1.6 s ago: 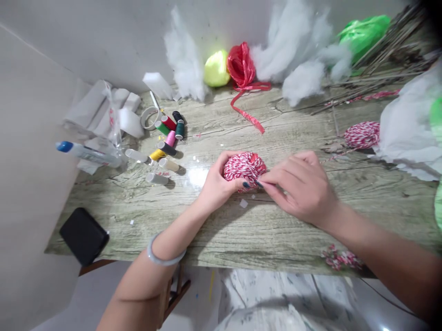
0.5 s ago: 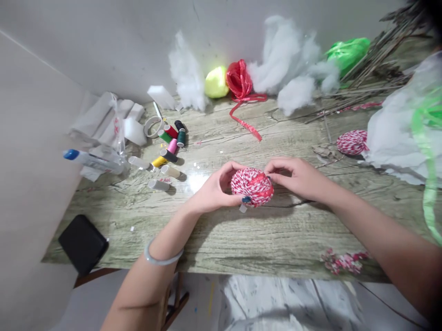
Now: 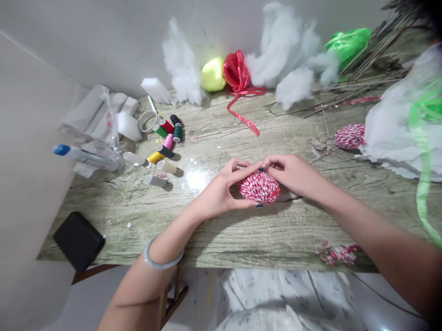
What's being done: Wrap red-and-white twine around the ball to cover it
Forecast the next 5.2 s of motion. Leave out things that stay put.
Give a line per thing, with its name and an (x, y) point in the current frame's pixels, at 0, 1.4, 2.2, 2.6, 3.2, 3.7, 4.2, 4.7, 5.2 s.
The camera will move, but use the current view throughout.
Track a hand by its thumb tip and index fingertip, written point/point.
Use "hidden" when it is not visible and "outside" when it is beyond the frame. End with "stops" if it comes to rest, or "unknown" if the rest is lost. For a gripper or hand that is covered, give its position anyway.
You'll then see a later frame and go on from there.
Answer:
red-and-white twine-wrapped ball: (260, 187) (248, 175) (239, 161) (239, 167) (257, 192) (253, 187) (244, 174) (234, 162) (238, 163)
left hand: (261, 208)/(265, 166) (252, 182)/(250, 162) (232, 160)/(233, 144) (244, 170)/(237, 152) (263, 215)/(257, 177) (265, 209)/(251, 167) (256, 183)/(248, 165) (233, 159)/(232, 151) (234, 159)/(234, 145)
right hand: (264, 169)/(262, 176) (266, 169)/(261, 174) (258, 180)/(258, 186) (253, 185)/(252, 189) (262, 169)/(260, 174) (263, 170)/(261, 174) (262, 173)/(261, 176) (259, 177)/(250, 181) (261, 177)/(251, 183)

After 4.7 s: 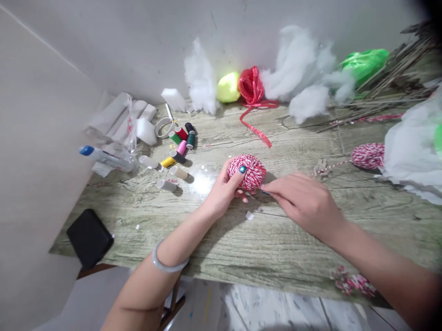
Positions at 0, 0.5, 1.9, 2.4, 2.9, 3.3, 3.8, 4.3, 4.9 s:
red-and-white twine-wrapped ball: (247, 173) (251, 174) (262, 196) (253, 182) (251, 178) (250, 176) (254, 185) (266, 203) (264, 202)
left hand: (247, 170)/(244, 161) (248, 170)/(247, 156) (269, 218)/(263, 172) (265, 189)/(253, 171) (255, 175)/(250, 170) (248, 170)/(250, 172) (244, 178)/(259, 178) (266, 228)/(272, 191) (271, 226)/(268, 184)
right hand: (272, 191)/(263, 194) (274, 190)/(263, 195) (278, 179)/(277, 182) (277, 185)/(275, 188) (271, 194)/(270, 200) (270, 195)/(265, 202) (271, 192)/(270, 200) (274, 187)/(269, 191) (277, 183)/(275, 189)

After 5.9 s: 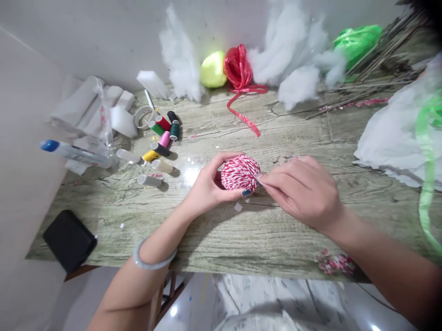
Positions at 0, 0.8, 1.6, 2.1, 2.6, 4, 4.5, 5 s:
red-and-white twine-wrapped ball: (240, 175) (240, 169) (252, 199) (258, 194) (256, 188) (239, 170) (238, 167) (240, 166)
left hand: (250, 196)/(243, 157) (231, 161)/(237, 151) (253, 226)/(266, 168) (258, 220)/(263, 183) (256, 212)/(259, 175) (249, 183)/(238, 152) (245, 175)/(235, 152) (238, 167)/(237, 151)
right hand: (263, 182)/(263, 186) (261, 182)/(258, 189) (263, 183)/(255, 186) (263, 170)/(260, 174) (270, 167)/(266, 170) (258, 184)/(255, 186) (259, 188)/(255, 189) (256, 189)/(250, 192)

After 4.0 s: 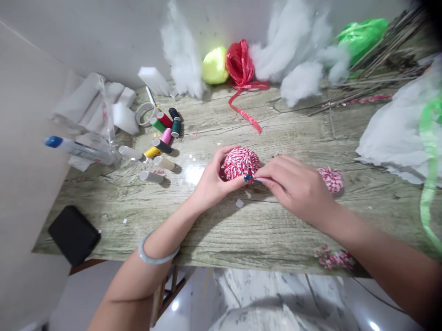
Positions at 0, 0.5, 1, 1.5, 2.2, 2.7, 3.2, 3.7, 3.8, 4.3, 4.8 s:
red-and-white twine-wrapped ball: (241, 165) (240, 162) (241, 162) (234, 162) (257, 195) (253, 185) (245, 174) (242, 166) (240, 164) (238, 163) (256, 202)
left hand: (250, 179)/(240, 149) (247, 171)/(237, 149) (240, 163)/(238, 148) (239, 169)/(236, 145) (253, 217)/(275, 173) (256, 209)/(255, 167) (258, 196)/(239, 160) (250, 177)/(234, 161) (246, 171)/(231, 160) (240, 164)/(230, 160) (253, 227)/(265, 182)
right hand: (260, 180)/(257, 181) (261, 184)/(257, 185) (258, 184)/(252, 188) (257, 186)/(249, 192) (266, 168)/(261, 170) (270, 165)/(266, 170) (266, 178)/(262, 181) (258, 185)/(258, 188) (260, 183)/(257, 188) (259, 183)/(253, 191) (268, 170)/(262, 178)

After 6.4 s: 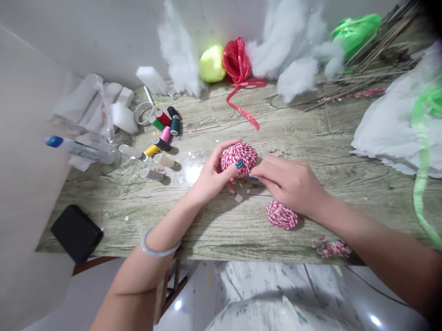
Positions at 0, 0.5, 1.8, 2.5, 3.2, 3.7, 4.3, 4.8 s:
red-and-white twine-wrapped ball: (239, 160) (239, 161) (184, 133) (187, 136) (193, 136) (182, 134) (223, 151) (232, 156)
small red-and-white twine skein: (282, 214) (282, 214) (282, 214) (282, 214) (262, 194) (319, 113) (325, 73) (325, 73)
small dried leaf scrap: hidden hidden (275, 152) (355, 86) hidden hidden hidden hidden
left hand: (244, 165)/(241, 142) (248, 168)/(243, 146) (185, 129)/(182, 133) (188, 131)/(186, 129) (190, 133)/(190, 131) (179, 129)/(182, 137) (224, 151)/(222, 139) (227, 151)/(228, 160)
right hand: (260, 175)/(251, 179) (256, 178)/(249, 183) (275, 155)/(274, 149) (359, 83)/(361, 66) (255, 204)/(247, 174) (315, 129)/(301, 121) (253, 167)/(250, 170) (257, 175)/(250, 185)

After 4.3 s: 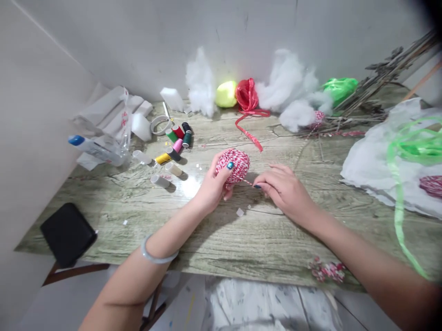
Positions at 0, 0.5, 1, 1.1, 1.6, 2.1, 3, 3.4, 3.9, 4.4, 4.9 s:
red-and-white twine-wrapped ball: (233, 166) (241, 172) (260, 200) (260, 202) (263, 196) (253, 183) (247, 177) (260, 201) (257, 198) (254, 190) (253, 182)
left hand: (235, 167)/(232, 156) (238, 167)/(236, 175) (259, 226)/(269, 185) (259, 228)/(271, 189) (264, 221)/(261, 176) (260, 194)/(253, 173) (241, 182)/(249, 175) (253, 219)/(263, 185) (255, 216)/(259, 182) (254, 206)/(256, 176) (253, 189)/(250, 171)
right hand: (258, 184)/(254, 186) (260, 191)/(253, 200) (266, 188)/(263, 195) (265, 184)/(263, 190) (273, 174)/(271, 177) (273, 176)/(271, 179) (261, 192)/(256, 196) (266, 180)/(266, 184) (271, 177)/(269, 180) (271, 185)/(267, 189) (272, 191)/(266, 194)

